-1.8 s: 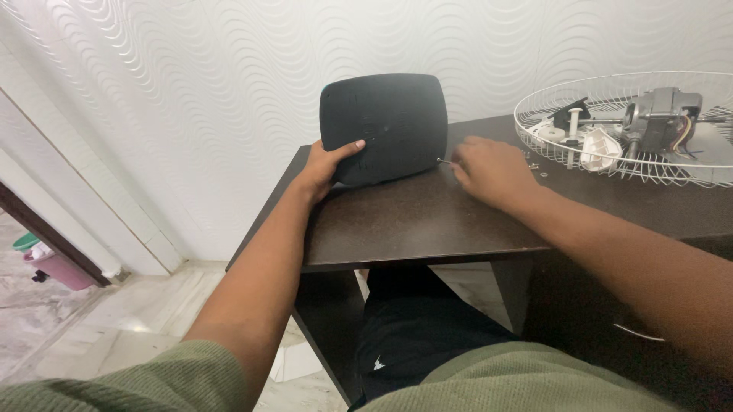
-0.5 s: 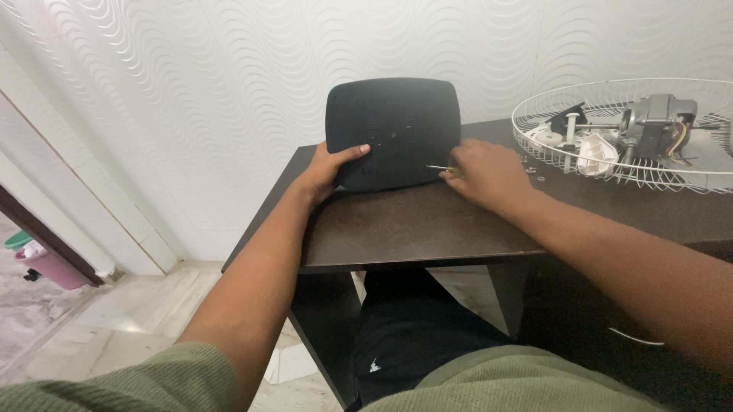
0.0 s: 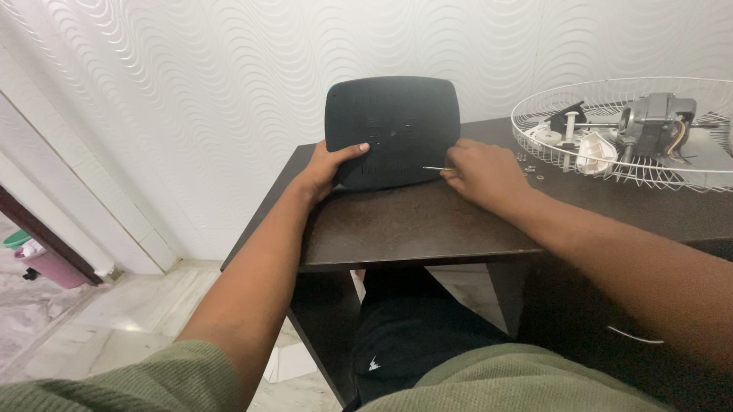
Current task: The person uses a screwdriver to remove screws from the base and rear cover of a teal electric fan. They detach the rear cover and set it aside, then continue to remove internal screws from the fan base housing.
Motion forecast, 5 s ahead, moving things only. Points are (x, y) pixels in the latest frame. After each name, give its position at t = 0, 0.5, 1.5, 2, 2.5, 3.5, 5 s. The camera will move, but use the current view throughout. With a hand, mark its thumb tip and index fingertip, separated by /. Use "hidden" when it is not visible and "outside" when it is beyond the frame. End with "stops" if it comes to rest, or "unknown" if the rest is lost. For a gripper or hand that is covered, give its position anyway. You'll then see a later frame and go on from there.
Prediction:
teal fan base housing: (387, 132) (388, 131) (378, 126) (375, 124) (376, 124) (364, 101) (370, 141)
black vented base cover: (393, 133) (392, 132) (381, 127) (377, 125) (380, 125) (388, 118) (376, 143)
yellow-handled screwdriver: (446, 169) (443, 173) (513, 115) (498, 136) (494, 142) (497, 131) (463, 114)
small silver screw: hidden hidden (484, 134) (489, 159) stops
left hand: (366, 146)/(354, 136) (365, 147)/(356, 136) (355, 141)/(347, 134) (352, 138)/(344, 131) (352, 135)/(343, 135) (372, 132)/(349, 114) (294, 114)/(336, 119)
right hand: (446, 176)/(455, 167) (448, 176)/(451, 168) (489, 126)/(491, 123) (492, 154)/(491, 150) (491, 161)/(488, 157) (489, 134)/(486, 128) (433, 129)/(446, 129)

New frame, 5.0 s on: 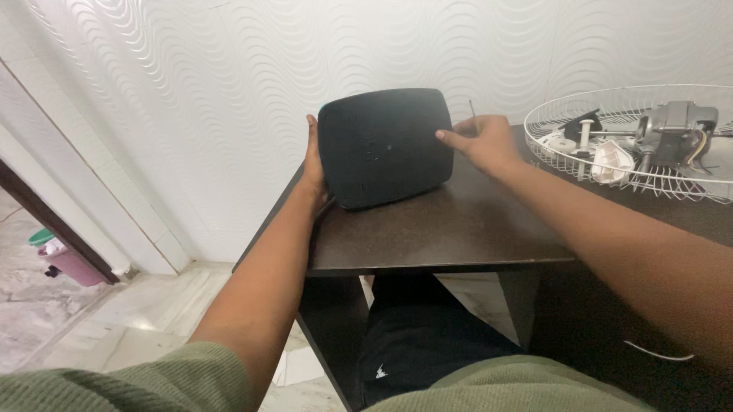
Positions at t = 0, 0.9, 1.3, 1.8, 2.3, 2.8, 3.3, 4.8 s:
teal fan base housing: (380, 145) (371, 159) (358, 146) (345, 127) (340, 165) (350, 152) (359, 150) (344, 143)
black vented base cover: (386, 148) (383, 161) (384, 159) (389, 177) (421, 116) (501, 84) (449, 207) (450, 213)
yellow-handled screwdriver: (474, 119) (465, 140) (464, 137) (473, 133) (524, 101) (521, 167) (519, 242) (496, 155)
left hand: (306, 118)/(347, 123) (347, 126)/(381, 128) (345, 131)/(375, 132) (352, 139)/(376, 140) (352, 135)/(371, 134) (303, 119)/(315, 114) (338, 135)/(326, 95) (491, 173)/(489, 162)
right hand: (444, 134)/(456, 134) (431, 155)/(442, 146) (434, 151)/(438, 143) (446, 139)/(439, 140) (493, 98)/(487, 101) (554, 91)/(561, 91) (504, 229)/(509, 216) (506, 164)/(504, 162)

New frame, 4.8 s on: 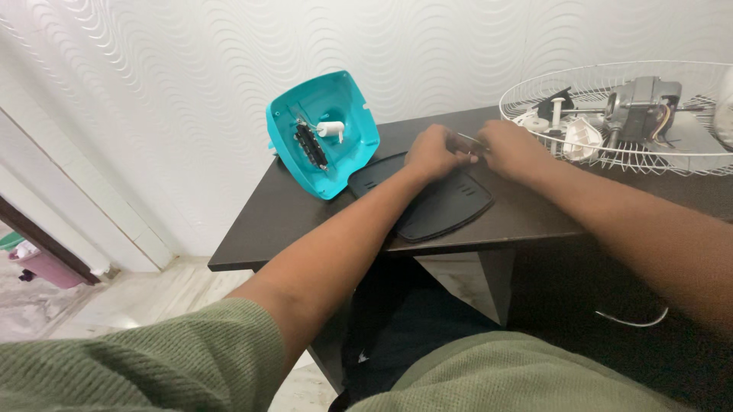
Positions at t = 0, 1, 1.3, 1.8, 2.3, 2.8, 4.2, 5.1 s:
black vented base cover: (433, 201) (433, 201) (429, 202) (462, 190) (460, 180) (458, 184) (466, 168) (462, 167)
yellow-handled screwdriver: (475, 142) (455, 161) (447, 173) (469, 157) (497, 127) (476, 151) (485, 149) (482, 151)
left hand: (471, 161)/(469, 150) (415, 175)/(417, 169) (426, 177)/(426, 173) (456, 162)/(459, 155) (441, 149)/(446, 135) (432, 150)/(432, 142) (444, 165)/(437, 149) (432, 138)/(434, 122)
right hand: (486, 150)/(484, 149) (457, 173)/(438, 172) (450, 185)/(435, 179) (469, 174)/(462, 163) (480, 139)/(475, 133) (475, 161)/(480, 154) (479, 151)/(497, 151) (481, 157)/(499, 160)

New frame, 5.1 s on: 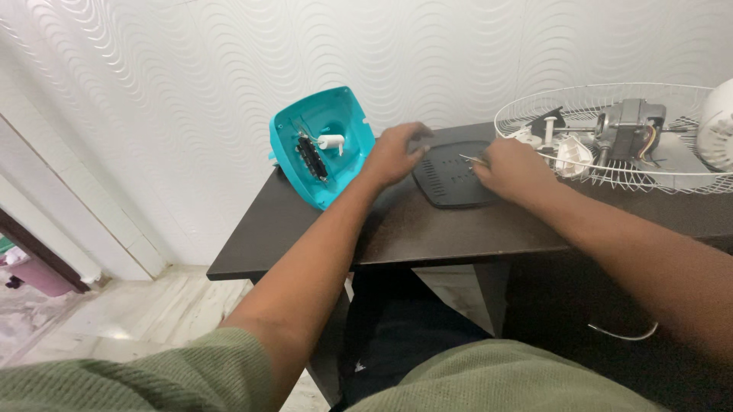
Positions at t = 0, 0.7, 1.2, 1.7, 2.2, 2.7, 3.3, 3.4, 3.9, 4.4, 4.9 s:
teal fan base housing: (322, 145) (331, 138) (390, 96) (391, 132) (399, 134) (400, 135) (398, 140) stops
yellow-handled screwdriver: (476, 160) (449, 147) (463, 125) (449, 140) (456, 149) (454, 152) (443, 153) (437, 150) (426, 149) stops
white cylindrical capacitor: (331, 142) (337, 134) (395, 94) (397, 130) (406, 131) (407, 132) (403, 137) stops
left hand: (427, 147)/(430, 131) (330, 160)/(317, 149) (384, 129)/(365, 115) (364, 133)/(369, 129) (366, 131)/(384, 129) (368, 133)/(377, 128) (356, 133)/(374, 138) stops
right hand: (475, 165)/(493, 168) (464, 154)/(461, 144) (464, 128)/(462, 120) (447, 146)/(447, 134) (444, 153)/(446, 145) (444, 154)/(444, 152) (436, 158)/(433, 148) (435, 161)/(431, 151) (441, 155)/(424, 145) (428, 154)/(438, 151) (428, 146)/(446, 153)

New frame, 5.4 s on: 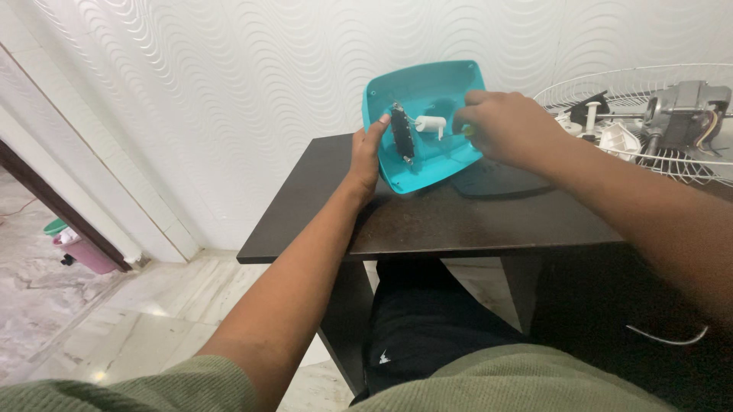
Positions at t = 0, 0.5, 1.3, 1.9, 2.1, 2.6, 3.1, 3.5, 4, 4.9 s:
teal fan base housing: (424, 125) (422, 125) (425, 124) (424, 125) (424, 126) (426, 125) (434, 124) (437, 127) stops
yellow-handled screwdriver: (465, 130) (459, 134) (468, 132) (469, 132) (466, 133) (469, 134) (477, 144) (484, 138) (492, 146) (490, 149)
white cylindrical capacitor: (431, 124) (429, 124) (430, 124) (430, 123) (431, 124) (435, 124) (446, 126) (458, 138) (463, 157) (458, 162)
right hand: (465, 138)/(459, 129) (468, 143)/(462, 132) (462, 143)/(458, 128) (461, 138)/(475, 128) (462, 135)/(469, 130) (466, 136)/(472, 129) (479, 154)/(479, 143) (463, 154)/(486, 144) (476, 159)/(486, 150) (472, 170)/(475, 160)

